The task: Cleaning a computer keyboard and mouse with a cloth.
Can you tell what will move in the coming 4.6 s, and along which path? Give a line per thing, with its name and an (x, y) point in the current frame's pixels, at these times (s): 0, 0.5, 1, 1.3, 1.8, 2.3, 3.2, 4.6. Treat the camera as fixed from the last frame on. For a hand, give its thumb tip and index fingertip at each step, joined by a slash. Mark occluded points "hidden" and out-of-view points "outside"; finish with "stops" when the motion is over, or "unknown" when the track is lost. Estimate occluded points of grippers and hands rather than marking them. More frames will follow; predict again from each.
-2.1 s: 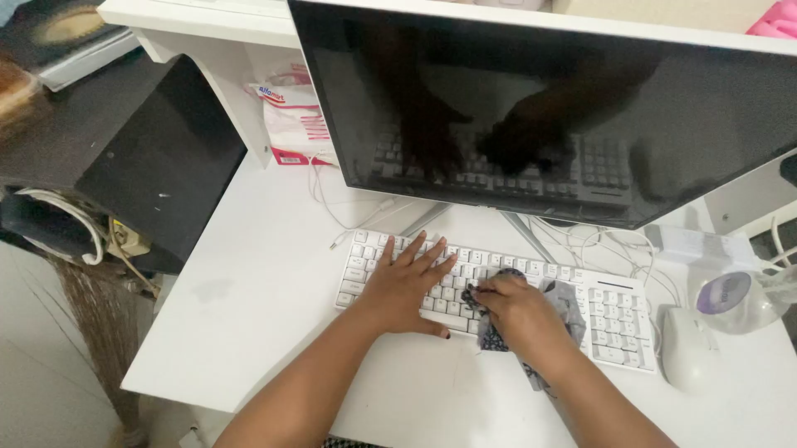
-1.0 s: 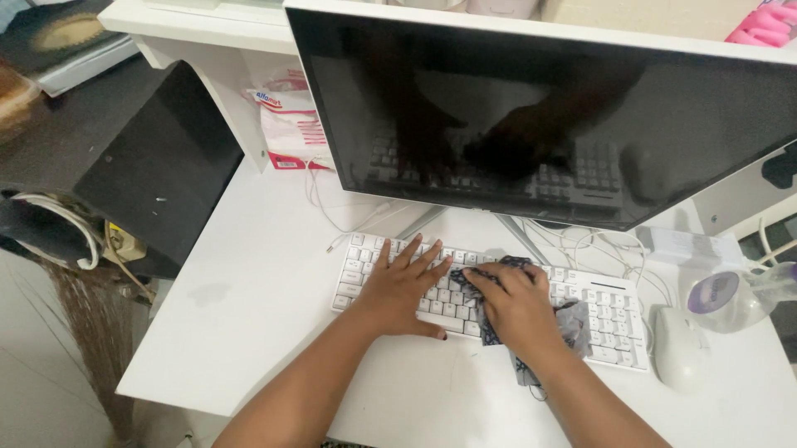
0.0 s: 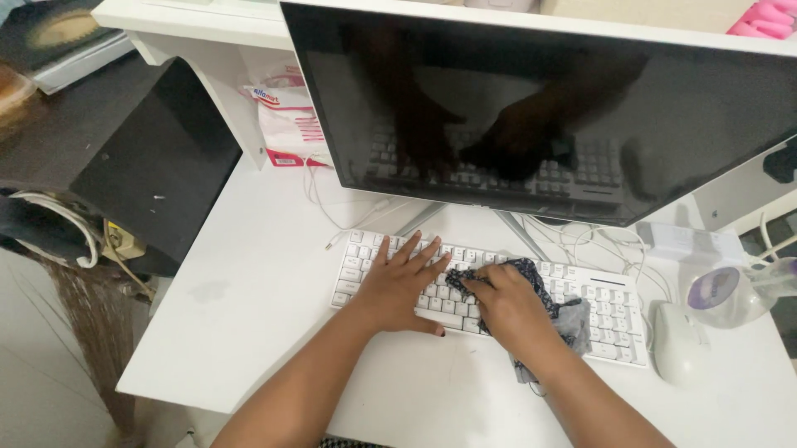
dark patterned cloth: (529, 311) (531, 315) (535, 325) (533, 317) (555, 343) (550, 330) (541, 334) (563, 327)
left hand: (441, 340)/(446, 255) (441, 341)/(447, 256) (442, 342)/(447, 255) (445, 340)/(447, 254) (449, 339)/(450, 254) (495, 352)/(489, 260) stops
right hand: (482, 304)/(466, 280) (489, 295)/(474, 269) (500, 324)/(483, 299) (506, 308)/(486, 284) (557, 320)/(540, 295) (534, 316)/(521, 290) (530, 290)/(525, 270) (507, 346)/(490, 318)

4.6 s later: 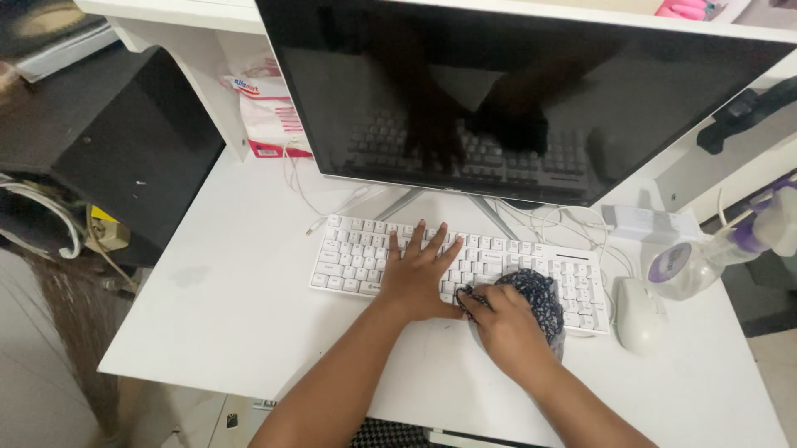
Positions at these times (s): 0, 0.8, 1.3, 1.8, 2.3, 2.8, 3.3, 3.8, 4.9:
dark patterned cloth: (530, 301) (521, 299) (518, 309) (528, 299) (524, 293) (518, 291) (512, 312) (511, 324) (511, 305)
left hand: (463, 326)/(459, 241) (465, 326)/(459, 240) (455, 326)/(438, 231) (452, 327)/(433, 231) (452, 326)/(449, 236) stops
right hand: (479, 322)/(463, 295) (503, 265)/(489, 242) (501, 264)/(491, 246) (483, 268)/(464, 245) (473, 282)/(463, 260) (467, 280)/(451, 259) (474, 279)/(465, 255) (491, 294)/(484, 274) (493, 277)/(472, 260)

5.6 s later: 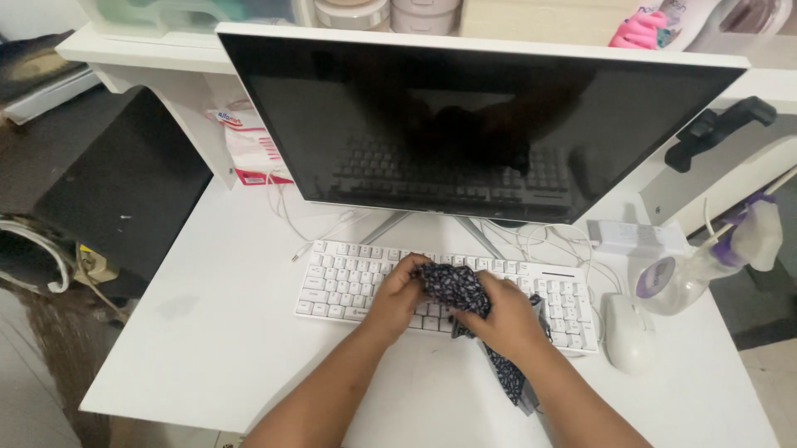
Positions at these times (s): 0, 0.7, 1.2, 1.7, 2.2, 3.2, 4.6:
dark patterned cloth: (479, 309) (587, 308) (580, 297) (578, 302) (576, 303) (579, 299) (576, 305)
left hand: (422, 282)/(434, 271) (464, 305)/(466, 273) (506, 308)/(490, 249) (506, 307)/(488, 251) (505, 305)/(488, 252) (507, 308)/(487, 251) (510, 333)/(489, 252)
right hand: (458, 316)/(471, 289) (613, 261)/(623, 252) (517, 273)/(501, 255) (529, 275)/(513, 262) (529, 274)/(514, 261) (522, 276)/(505, 259) (515, 294)/(503, 275)

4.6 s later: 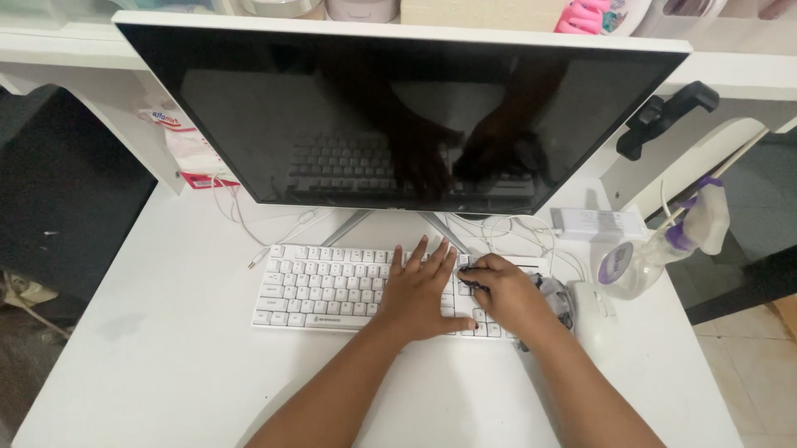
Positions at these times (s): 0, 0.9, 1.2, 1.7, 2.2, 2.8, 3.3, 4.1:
dark patterned cloth: (536, 301) (516, 322) (524, 327) (521, 320) (518, 318) (523, 334) (528, 316) (534, 310)
left hand: (472, 333)/(450, 251) (467, 346)/(453, 255) stops
right hand: (476, 293)/(463, 274) (489, 297)/(479, 280) (496, 300)/(485, 285) (497, 286)/(488, 265) (496, 280)/(484, 261) (499, 302)/(489, 286) (487, 288)/(476, 271) (481, 291)/(463, 270)

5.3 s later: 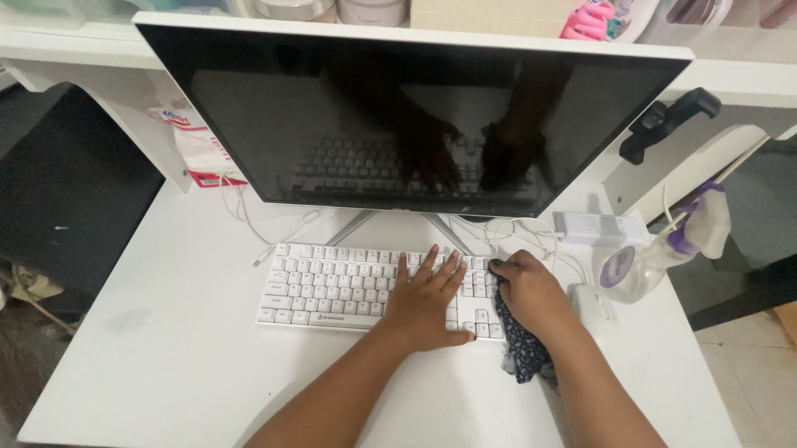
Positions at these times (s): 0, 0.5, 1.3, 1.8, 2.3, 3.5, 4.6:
dark patterned cloth: (521, 333) (524, 361) (540, 364) (535, 365) (533, 364) (534, 362) (542, 377)
left hand: (470, 342)/(463, 266) (471, 345)/(460, 271) (450, 341)/(453, 295) (450, 341)/(454, 295) (455, 353)/(453, 295) (496, 349)/(485, 289) (516, 344)/(504, 286)
right hand: (506, 282)/(495, 264) (500, 325)/(481, 307) (516, 341)/(500, 330) (508, 344)/(495, 335) (502, 347)/(486, 336) (525, 315)/(518, 288) (526, 335)/(518, 307)

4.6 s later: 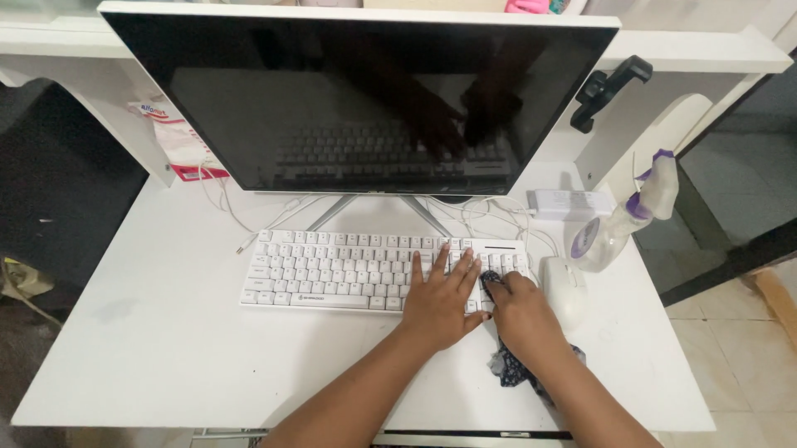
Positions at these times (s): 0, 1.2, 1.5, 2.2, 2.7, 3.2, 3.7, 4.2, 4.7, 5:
dark patterned cloth: (513, 346) (527, 363) (520, 323) (533, 359) (530, 356) (529, 324) (531, 366) (534, 329) (544, 380) (539, 331)
right hand: (498, 308)/(489, 282) (512, 318)/(503, 290) (512, 277)/(503, 253) (520, 308)/(516, 287) (515, 305)/(515, 284) (519, 280)/(515, 261) (517, 317)/(515, 294) (528, 274)/(526, 253) (534, 326)/(532, 300) (532, 280)/(530, 260)

